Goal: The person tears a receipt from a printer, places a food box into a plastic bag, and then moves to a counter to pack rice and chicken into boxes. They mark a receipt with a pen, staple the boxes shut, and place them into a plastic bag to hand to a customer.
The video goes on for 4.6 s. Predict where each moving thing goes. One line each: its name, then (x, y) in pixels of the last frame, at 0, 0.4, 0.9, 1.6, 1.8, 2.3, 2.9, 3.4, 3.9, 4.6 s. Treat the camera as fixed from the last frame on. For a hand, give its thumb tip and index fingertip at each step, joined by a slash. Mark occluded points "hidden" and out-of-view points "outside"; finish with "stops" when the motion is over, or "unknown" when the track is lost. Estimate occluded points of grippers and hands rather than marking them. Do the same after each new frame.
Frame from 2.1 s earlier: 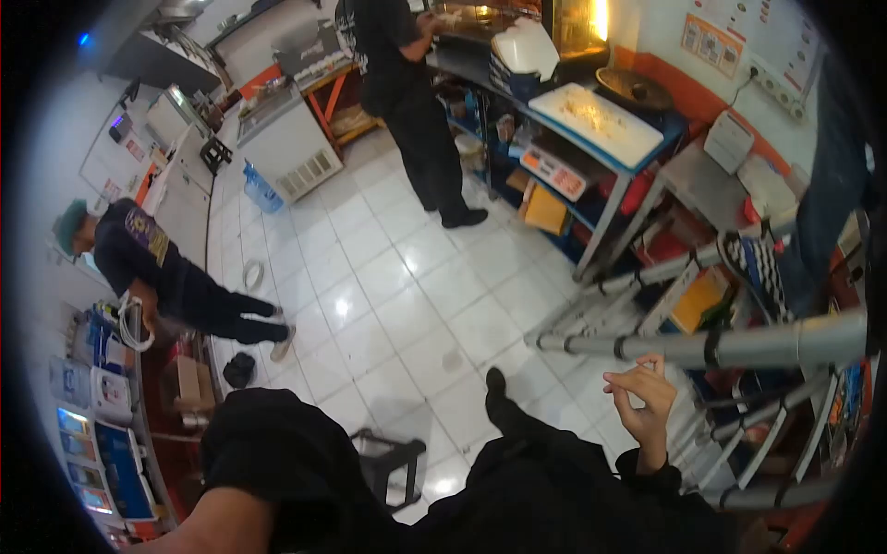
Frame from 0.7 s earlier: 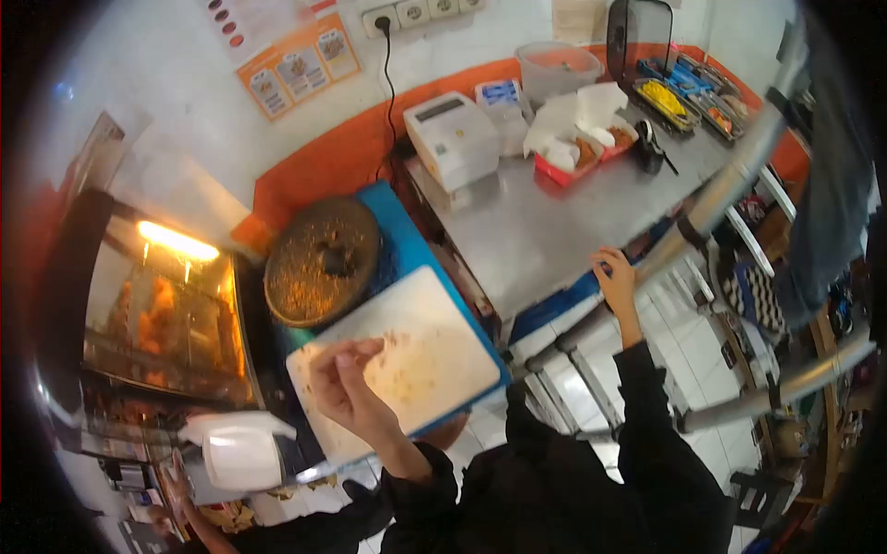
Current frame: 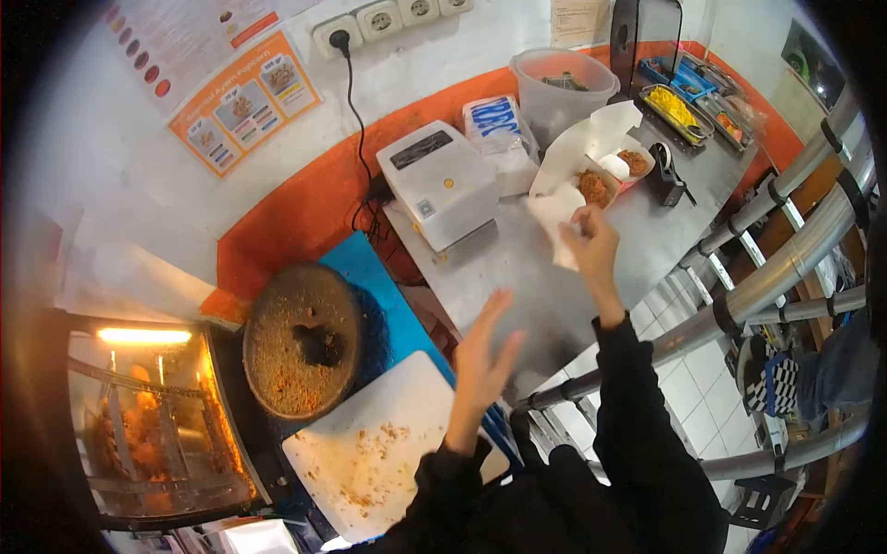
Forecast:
white printed receipt: (557, 222) (468, 343) (427, 360) (517, 488) (547, 539) outside outside outside outside outside
left hand: (507, 329)/(493, 302) (452, 352)/(475, 304) (376, 364)/(439, 316) (506, 508)/(517, 483) (534, 544)/(548, 521) outside outside outside outside outside
right hand: (567, 225)/(573, 219) (585, 296)/(573, 277) (552, 275)/(563, 249) (519, 531)/(527, 511) outside outside outside outside outside outside

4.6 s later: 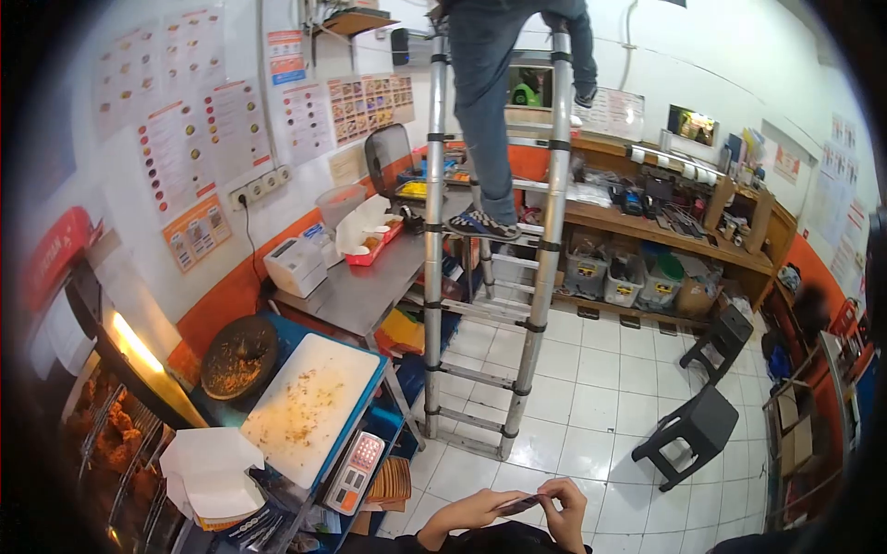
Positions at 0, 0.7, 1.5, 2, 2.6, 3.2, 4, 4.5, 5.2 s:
white printed receipt: (518, 504) (346, 391) (359, 304) (386, 285) (617, 284) (591, 236) (588, 189) (565, 182) (562, 177)
left hand: (509, 510)/(531, 494) (352, 394)/(323, 372) (367, 308)/(351, 299) (384, 289)/(383, 287) (610, 294)/(613, 285) (594, 241)/(591, 235) (591, 192)/(590, 190) (570, 184)/(569, 182) (566, 178)/(565, 176)
right hand: (539, 492)/(544, 489) (433, 401)/(438, 391) (420, 310)/(419, 309) (480, 322)/(481, 320) (662, 350)/(663, 350) (627, 255)/(626, 255) (611, 175)/(611, 174) (594, 127)/(594, 122) (568, 155)/(566, 151)

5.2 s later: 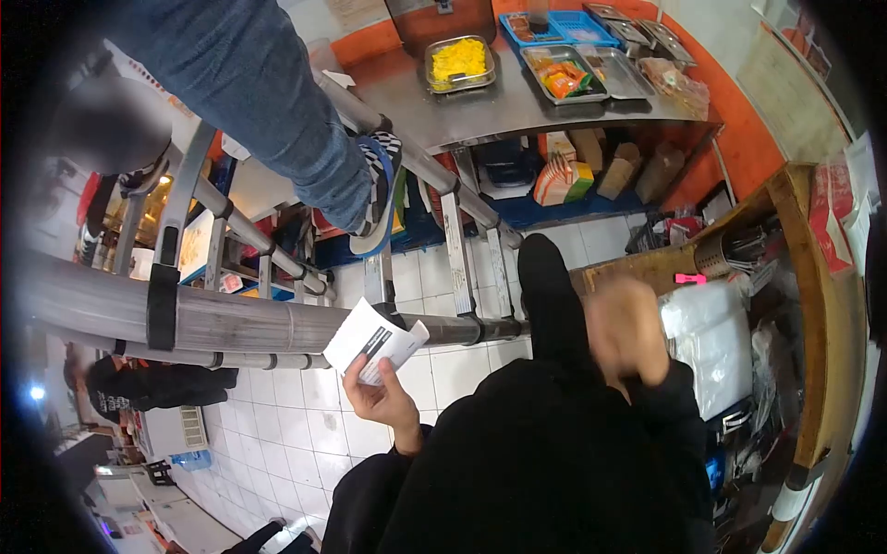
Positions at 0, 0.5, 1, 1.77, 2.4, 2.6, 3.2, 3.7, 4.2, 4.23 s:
white printed receipt: (374, 342) (373, 333) (397, 272) (449, 81) (540, 37) (549, 48) (501, 63) (385, 127) stops
black pen: (378, 128) (378, 128) (378, 128) (378, 128) (378, 128) (378, 128) (378, 128) (371, 116) (393, 68) (393, 68)
left hand: (381, 359)/(360, 355) (387, 355)/(362, 345) (423, 289)/(405, 275) (463, 88)/(438, 81) (555, 51)/(523, 25) (559, 60)/(535, 35) (511, 73)/(487, 52) (415, 121)/(388, 124) (409, 116)/(386, 129) (409, 116)/(385, 129)
right hand: (591, 322)/(586, 306) (591, 290)/(595, 264) (588, 280)/(585, 263) (600, 199)/(597, 195) (627, 209)/(624, 208) (639, 195)/(635, 196) (527, 92)/(519, 97) (383, 116)/(381, 115) (374, 87)/(369, 85) (367, 95)/(361, 93)

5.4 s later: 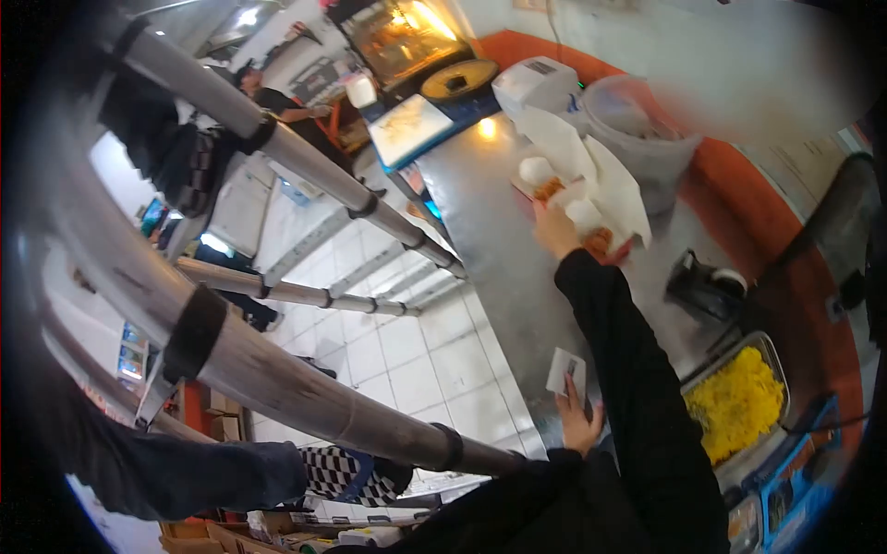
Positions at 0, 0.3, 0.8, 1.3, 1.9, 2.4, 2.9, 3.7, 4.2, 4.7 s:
white printed receipt: (567, 374) (567, 379) (566, 378) (542, 416) (550, 487) (551, 452) (550, 426) (525, 381) (539, 391) (544, 392)
red and white chicken meal box: (541, 180) (545, 189) (524, 301) (570, 360) (555, 349) stops
red and white chicken meal box: (592, 230) (595, 237) (614, 294) (650, 310) (637, 310) stops
black pen: (695, 321) (695, 321) (695, 321) (695, 321) (695, 321) (695, 321) (695, 321) (695, 321) (695, 321) (709, 359)
small clear sauce packet: hidden hidden hidden hidden (735, 513) (731, 519) (552, 323) stops
small clear sauce packet: hidden hidden hidden hidden (733, 506) (731, 508) (621, 299) (635, 293) (643, 289) (643, 289)
left hand: (600, 400)/(565, 376) (601, 426)/(572, 401) (591, 405)/(564, 381) (536, 430)/(512, 412) (552, 497)/(538, 474) (559, 465)/(533, 442) (570, 438)/(535, 420) (533, 375)/(503, 370) (558, 396)/(516, 385) (562, 394)/(518, 383)
right hand: (539, 221)/(542, 209) (532, 222)/(529, 210) (565, 319)/(564, 314) (621, 354)/(613, 331) (735, 523)/(747, 525) (737, 528)/(741, 521) (622, 310)/(611, 290) (641, 298)/(644, 289) (679, 253)/(693, 243) (700, 305)/(706, 290)

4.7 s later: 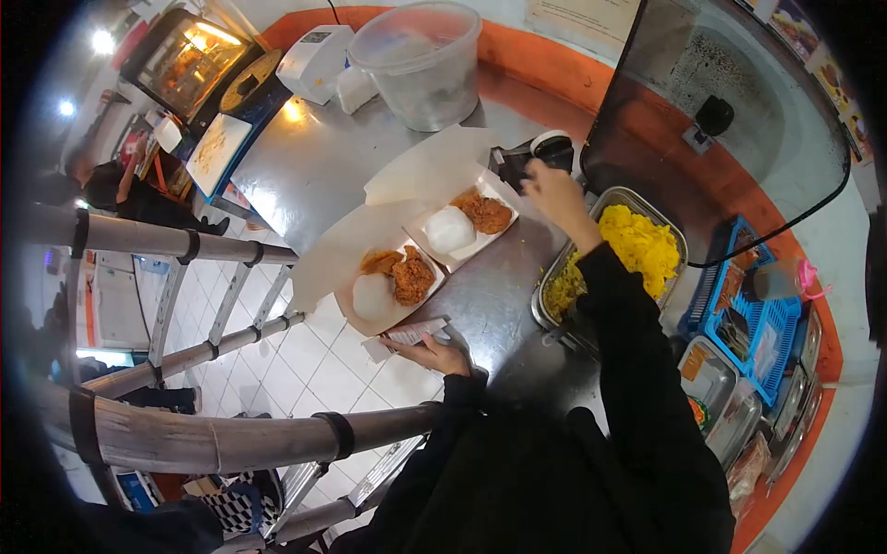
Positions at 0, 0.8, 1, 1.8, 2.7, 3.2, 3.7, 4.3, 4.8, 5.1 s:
white printed receipt: (409, 337) (497, 353) (598, 390) (680, 430) (664, 415) (662, 418) (653, 409) (650, 404) (567, 387) (561, 397)
black pen: (588, 228) (622, 307) (682, 452) (690, 506) (690, 490) (695, 467) (691, 476) (660, 476) (574, 410) (557, 402)
left hand: (424, 330)/(382, 339) (502, 377)/(472, 350) (606, 444)/(601, 400) (660, 477)/(693, 454) (649, 466)/(669, 433) (647, 463)/(666, 429) (637, 457)/(663, 423) (632, 453)/(661, 417) (562, 421)/(558, 395) (473, 367)/(440, 365)
right hand: (528, 186)/(530, 169) (621, 308)/(624, 303) (666, 443)/(669, 438) (669, 484)/(680, 489) (694, 474)/(690, 476) (703, 448)/(692, 447) (694, 452)/(683, 454) (647, 462)/(651, 459) (572, 428)/(588, 414) (576, 421)/(586, 402)

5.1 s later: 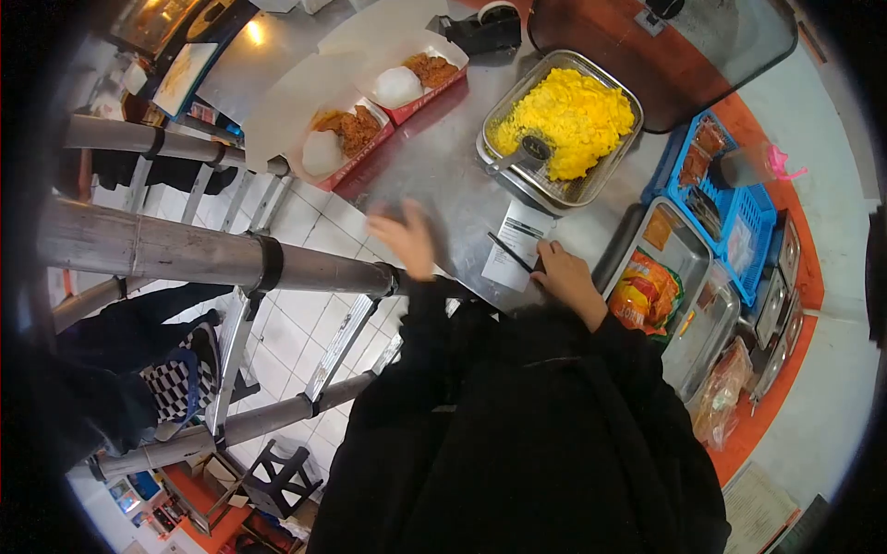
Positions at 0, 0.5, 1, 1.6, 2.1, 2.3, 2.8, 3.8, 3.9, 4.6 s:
red and white chicken meal box: (340, 143) (339, 146) (408, 185) (414, 179) (421, 178) (414, 179) (415, 177) (393, 164) stops
left hand: (416, 204)/(383, 207) (308, 173)/(303, 184) (358, 209)/(350, 208) (393, 159)/(389, 149) (392, 147)/(391, 135) (337, 175)/(331, 158) (359, 186)/(363, 166) (400, 202)/(393, 178) (402, 199)/(401, 175) (405, 199)/(404, 181)
right hand: (534, 275)/(543, 253) (563, 270)/(573, 261) (513, 194)/(515, 164) (434, 105)/(429, 82) (442, 105)/(444, 92) (440, 117)/(444, 112) (437, 123)/(419, 116) (435, 171)/(416, 133) (430, 139)/(417, 106) (438, 28)/(457, 29)

